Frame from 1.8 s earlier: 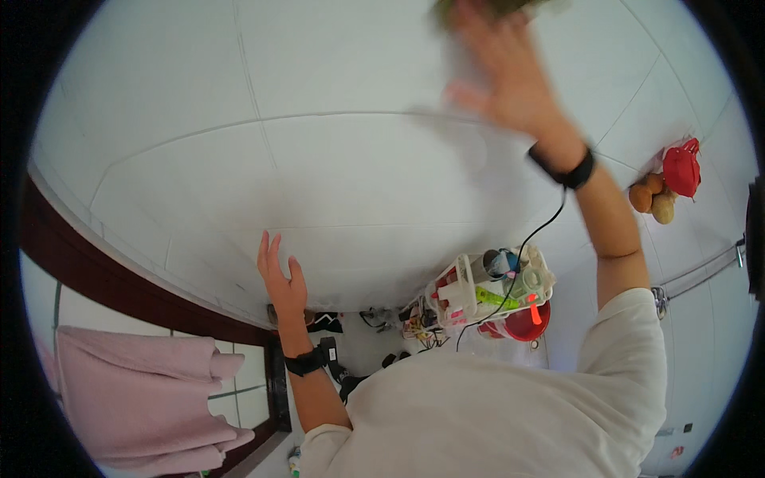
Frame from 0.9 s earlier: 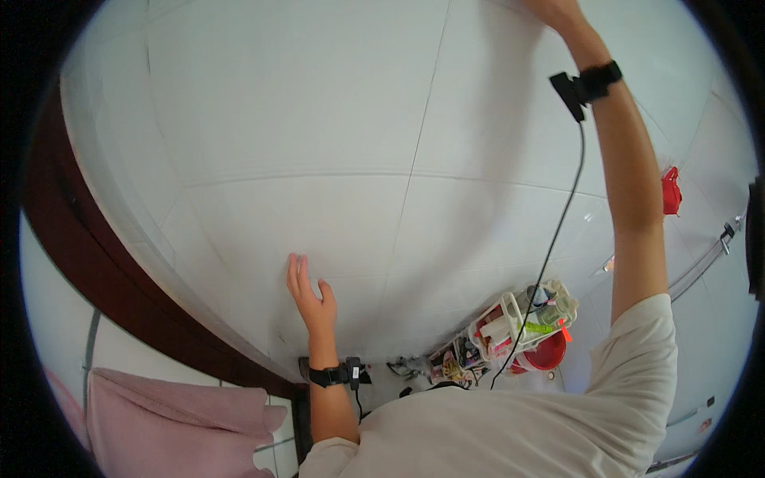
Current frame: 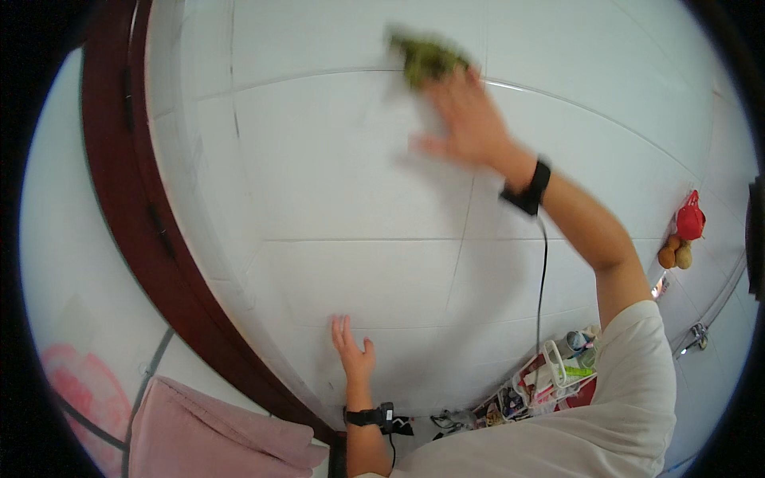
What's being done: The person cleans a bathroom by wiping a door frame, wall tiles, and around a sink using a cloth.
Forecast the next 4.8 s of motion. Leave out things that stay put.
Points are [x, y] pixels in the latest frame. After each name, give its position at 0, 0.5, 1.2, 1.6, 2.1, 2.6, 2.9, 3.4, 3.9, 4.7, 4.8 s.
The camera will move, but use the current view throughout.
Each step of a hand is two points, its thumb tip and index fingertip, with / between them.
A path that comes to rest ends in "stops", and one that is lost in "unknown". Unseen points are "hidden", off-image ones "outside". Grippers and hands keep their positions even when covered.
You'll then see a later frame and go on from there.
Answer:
green cleaning cloth: [428, 60] [283, 240] [333, 6] [321, 332] [465, 199] [442, 359] [468, 356] [572, 215] [497, 327] [540, 243] [540, 243]
left hand: [367, 338]/[351, 316] [365, 361]/[350, 341] [359, 360]/[345, 341] [351, 385]/[340, 371] [361, 334]/[350, 311] [381, 322]/[373, 298] [403, 332]/[397, 309] [459, 327]/[460, 303] [470, 334]/[468, 311] [587, 383]/[597, 370] [580, 380]/[588, 368]
right hand: [416, 101]/[431, 43] [337, 301]/[314, 275] [291, 47]/[307, 0] [371, 361]/[357, 346] [468, 215]/[480, 187] [478, 366]/[463, 362] [484, 357]/[472, 348] [529, 288]/[532, 256] [518, 338]/[504, 325] [543, 279]/[542, 262] [546, 281]/[546, 266]

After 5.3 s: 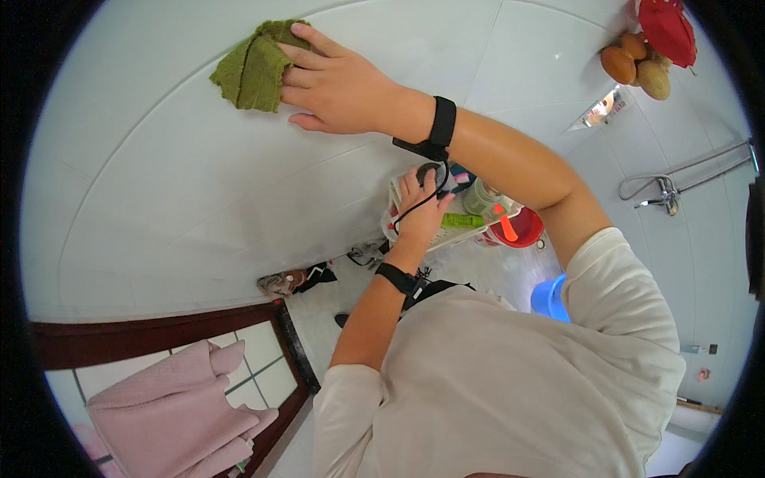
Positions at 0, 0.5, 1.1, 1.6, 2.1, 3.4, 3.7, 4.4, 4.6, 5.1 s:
green cleaning cloth: [261, 68] [262, 67] [283, 161] [278, 173] [329, 216] [228, 265] [351, 231] [293, 242] [319, 219] [310, 223]
stainless steel cup: [428, 179] [423, 180] hidden hidden [457, 208] stops
left hand: [448, 196]/[427, 172] [446, 194]/[421, 169] [459, 244]/[460, 206] [411, 269]/[417, 257] [223, 219]/[206, 198] [271, 319]/[265, 314] [274, 336]/[269, 331] [246, 316]/[240, 306] [223, 296]/[216, 285] [143, 208]/[120, 193]
right hand: [299, 116]/[290, 93] [301, 117]/[280, 92] [315, 178]/[294, 170] [320, 194]/[298, 183] [343, 206]/[319, 209] [274, 267]/[252, 262] [348, 226]/[355, 225] [324, 236]/[306, 233] [342, 235]/[327, 220] outside

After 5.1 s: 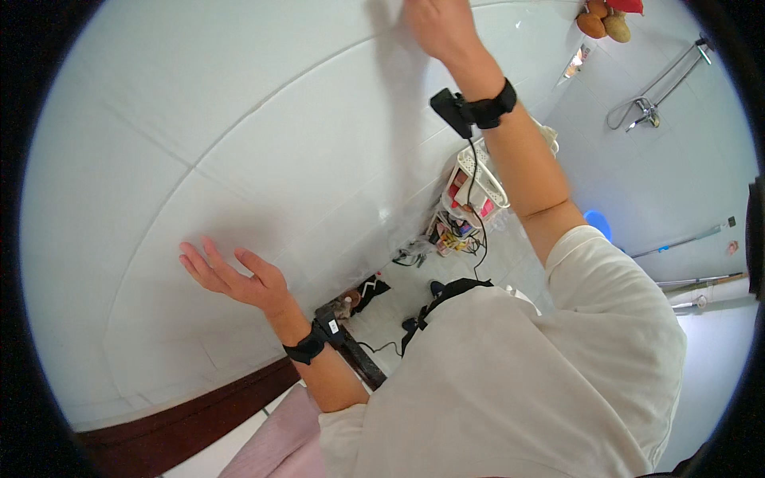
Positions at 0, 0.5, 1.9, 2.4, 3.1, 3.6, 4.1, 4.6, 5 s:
green cleaning cloth: [374, 232] [367, 238] [409, 172] [426, 150] [421, 212] [398, 216] [354, 263] [421, 195] [364, 228]
left hand: [238, 245]/[198, 236] [243, 235]/[191, 238] [282, 212]/[260, 178] [290, 208]/[255, 184] [304, 209]/[268, 183] unknown
right hand: outside [383, 261]/[377, 246] [369, 186]/[410, 174] [367, 172]/[407, 145] [399, 199]/[414, 206] [416, 212]/[407, 214] [362, 257]/[344, 260] [418, 195]/[407, 204] [393, 214]/[375, 213]

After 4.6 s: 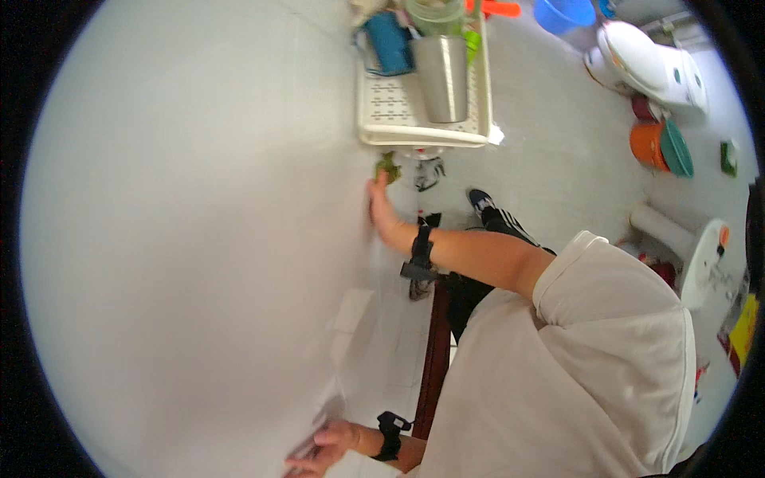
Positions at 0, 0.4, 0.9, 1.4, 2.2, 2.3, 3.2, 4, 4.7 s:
green cleaning cloth: [387, 168] [368, 283] [365, 358] outside outside outside outside hidden hidden
left hand: [318, 434]/[281, 450] [331, 409]/[307, 411] unknown
right hand: [384, 180]/[385, 184] [377, 255]/[363, 261] [359, 350]/[349, 350] outside outside outside outside unknown

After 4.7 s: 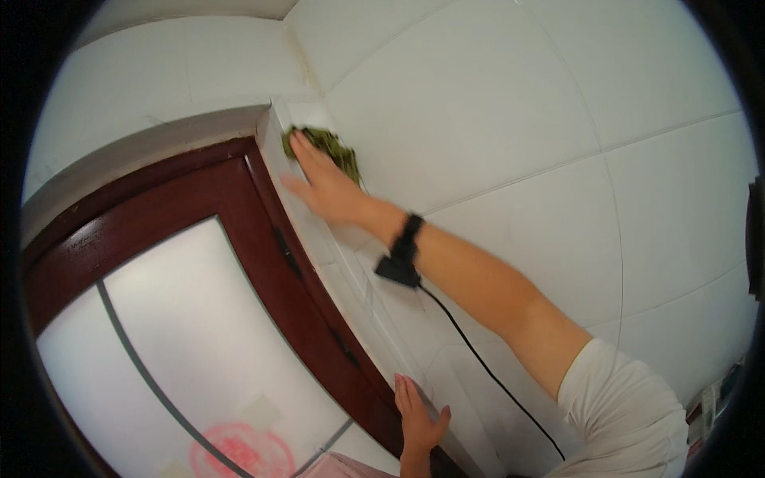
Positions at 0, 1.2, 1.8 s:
green cleaning cloth: [323, 153] [308, 166] [439, 328]
left hand: [448, 408]/[407, 379] [449, 441]/[445, 419] outside
right hand: [278, 161]/[292, 125] [285, 210]/[302, 177] [457, 331]/[443, 328]

